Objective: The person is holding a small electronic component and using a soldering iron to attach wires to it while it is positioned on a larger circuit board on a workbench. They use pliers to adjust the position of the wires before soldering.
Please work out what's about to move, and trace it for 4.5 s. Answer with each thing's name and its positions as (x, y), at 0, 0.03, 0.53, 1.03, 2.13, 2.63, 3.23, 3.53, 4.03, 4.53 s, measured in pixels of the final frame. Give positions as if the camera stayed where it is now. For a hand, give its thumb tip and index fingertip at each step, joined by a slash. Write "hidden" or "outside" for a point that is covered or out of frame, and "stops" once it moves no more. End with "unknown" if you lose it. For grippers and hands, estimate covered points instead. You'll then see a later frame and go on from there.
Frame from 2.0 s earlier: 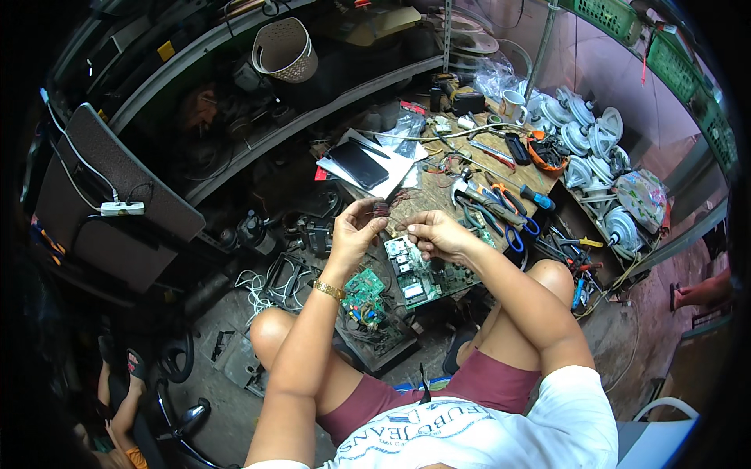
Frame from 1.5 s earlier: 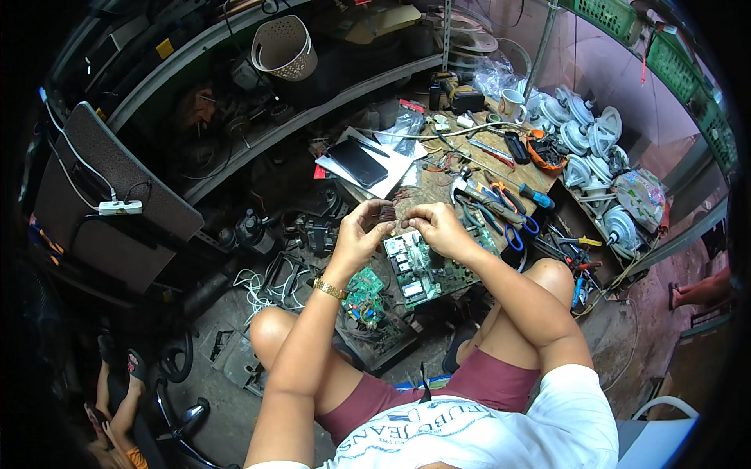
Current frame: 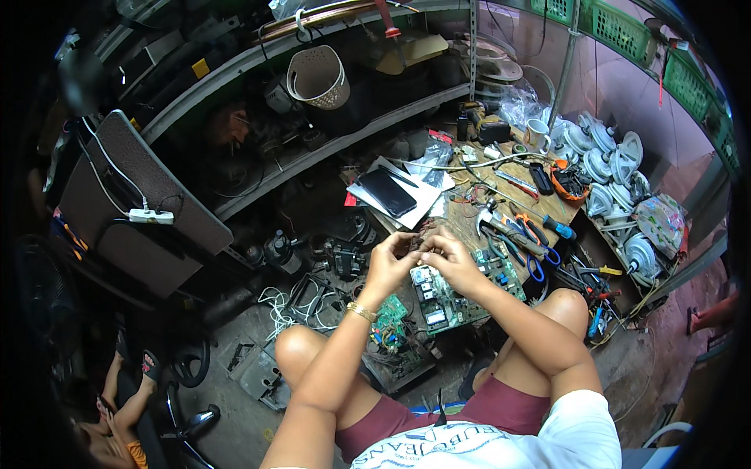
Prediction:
small black ring coil with copper wire: (415, 243) (415, 241) (426, 249) (403, 229) (416, 234) (417, 237) (415, 235) (421, 238) stops
left hand: (419, 254)/(416, 238) (419, 252)/(416, 237) (428, 256)/(423, 238) (404, 234)/(408, 224) (419, 241)/(418, 230) (419, 243)/(420, 232) (420, 240)/(421, 225) (427, 245)/(427, 230) (435, 250)/(432, 234) (426, 252)/(429, 232)
right hand: (423, 259)/(424, 257) (425, 257)/(425, 258) (432, 262)/(438, 258) (444, 260)/(466, 256) (454, 242)/(446, 238) (450, 242)/(444, 237) (443, 240)/(441, 239) (436, 244)/(436, 242) (441, 247)/(443, 245) (431, 251)/(429, 244)

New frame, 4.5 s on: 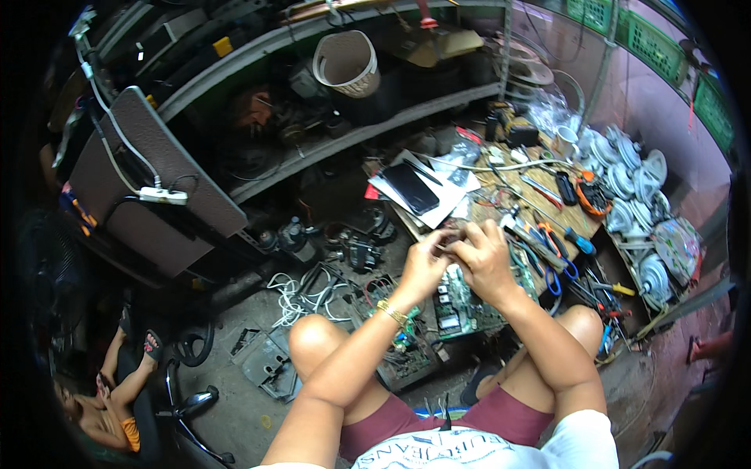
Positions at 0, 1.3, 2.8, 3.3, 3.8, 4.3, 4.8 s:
small black ring coil with copper wire: (447, 245) (435, 230) (437, 234) (443, 241) (440, 243) stops
left hand: (449, 254)/(454, 234) (421, 229)/(439, 223) (441, 242)/(442, 230) (447, 246)/(451, 237) (436, 243)/(447, 241) (438, 241)/(438, 238) (430, 236)/(443, 239)
right hand: (456, 255)/(454, 248) (540, 209)/(535, 231) (462, 254)/(462, 249) (462, 249)/(460, 245) (466, 251)/(466, 246) (460, 245)/(475, 238) (457, 257)/(464, 254)

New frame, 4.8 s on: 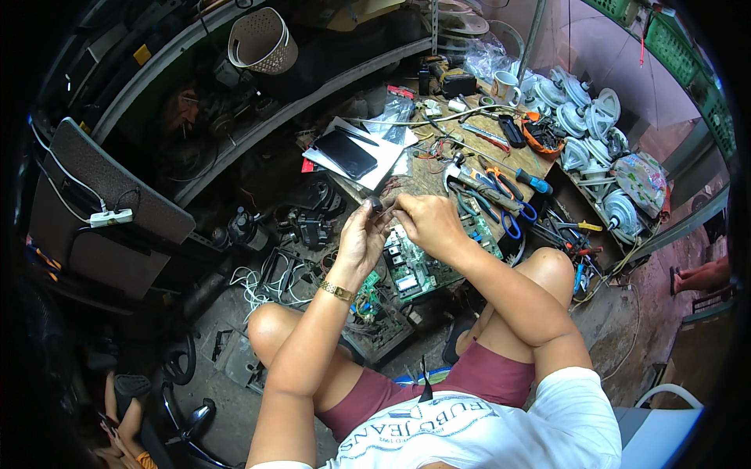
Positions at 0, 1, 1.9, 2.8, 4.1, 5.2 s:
small black ring coil with copper wire: (374, 204) (366, 198) (360, 199) (381, 207) (364, 192) (386, 215)
left hand: (366, 199)/(381, 200) (363, 197)/(364, 183) (365, 199)/(357, 183) (394, 220)/(389, 196) (366, 195)/(361, 174) (392, 229)/(386, 203)
right hand: (397, 215)/(404, 211) (397, 215)/(389, 220) (386, 218)/(381, 221) (394, 208)/(401, 194) (409, 213)/(400, 205) (397, 220)/(397, 218)

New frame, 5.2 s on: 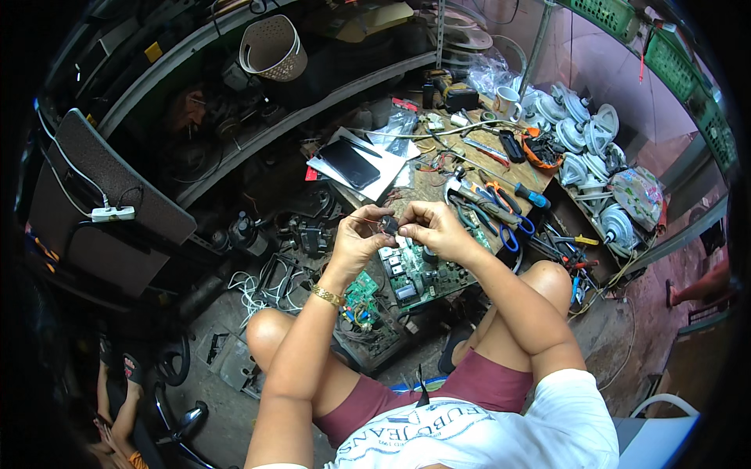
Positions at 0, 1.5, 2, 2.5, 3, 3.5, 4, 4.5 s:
small black ring coil with copper wire: (390, 225) (382, 213) (375, 210) (367, 211) (369, 214) (375, 216) (373, 221) (383, 229)
left hand: (395, 238)/(389, 213) (388, 220)/(383, 198) (381, 215)/(378, 197) (369, 211)/(371, 200) (374, 215)/(371, 202) (384, 217)/(379, 203) (374, 221)/(382, 212) (391, 234)/(388, 221)
right hand: (400, 230)/(400, 228) (405, 220)/(405, 215) (406, 223)/(402, 218) (386, 224)/(381, 224) (389, 222)/(386, 223) (396, 218)/(397, 216) (397, 226)/(398, 225) (405, 233)/(407, 235)

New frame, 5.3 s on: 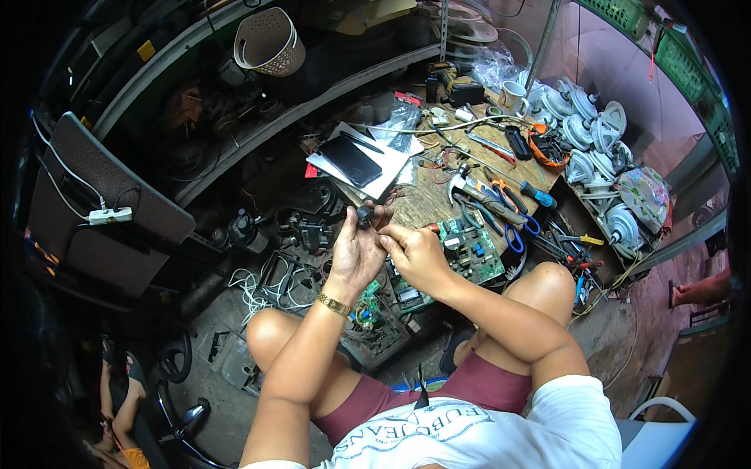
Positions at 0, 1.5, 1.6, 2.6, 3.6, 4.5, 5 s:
small black ring coil with copper wire: (365, 216) (388, 224) (389, 223) (394, 224) (379, 222) (392, 244) (394, 241)
left hand: (345, 209)/(371, 206) (400, 229)/(398, 211) (399, 229)/(399, 211) (400, 232)/(401, 215) (387, 232)/(383, 210) (403, 255)/(395, 236) (401, 255)/(401, 233)
right hand: (384, 241)/(383, 239) (402, 233)/(396, 230) (402, 232)/(397, 231) (409, 226)/(405, 227) (413, 227)/(405, 220) (404, 236)/(409, 232) (415, 241)/(416, 237)

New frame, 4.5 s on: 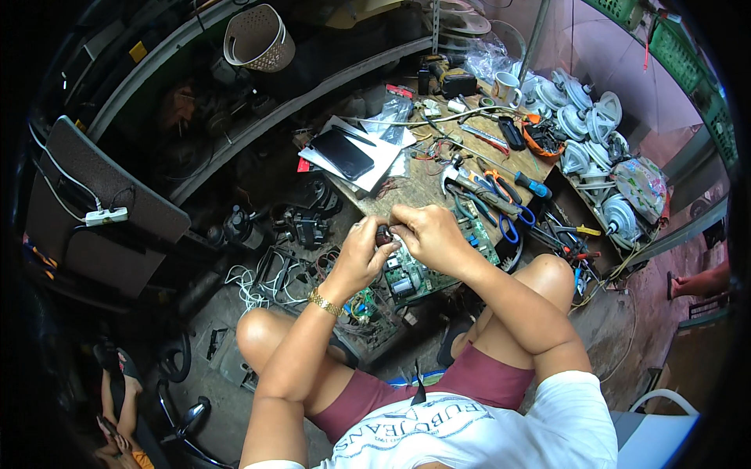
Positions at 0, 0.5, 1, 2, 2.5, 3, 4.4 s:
small black ring coil with copper wire: (384, 234) (386, 231) (387, 233) (385, 218) stops
left hand: (395, 245)/(387, 226) (394, 246)/(393, 223) (397, 249)/(392, 225) (386, 225)/(386, 204) (368, 213)/(386, 211) (371, 214)/(396, 217) (364, 206)/(391, 220)
right hand: (395, 226)/(401, 222) (407, 231)/(407, 226) (409, 236)/(412, 230) (426, 200)/(415, 194) (410, 211)/(400, 205) (404, 213)/(396, 196) (394, 222)/(397, 213)

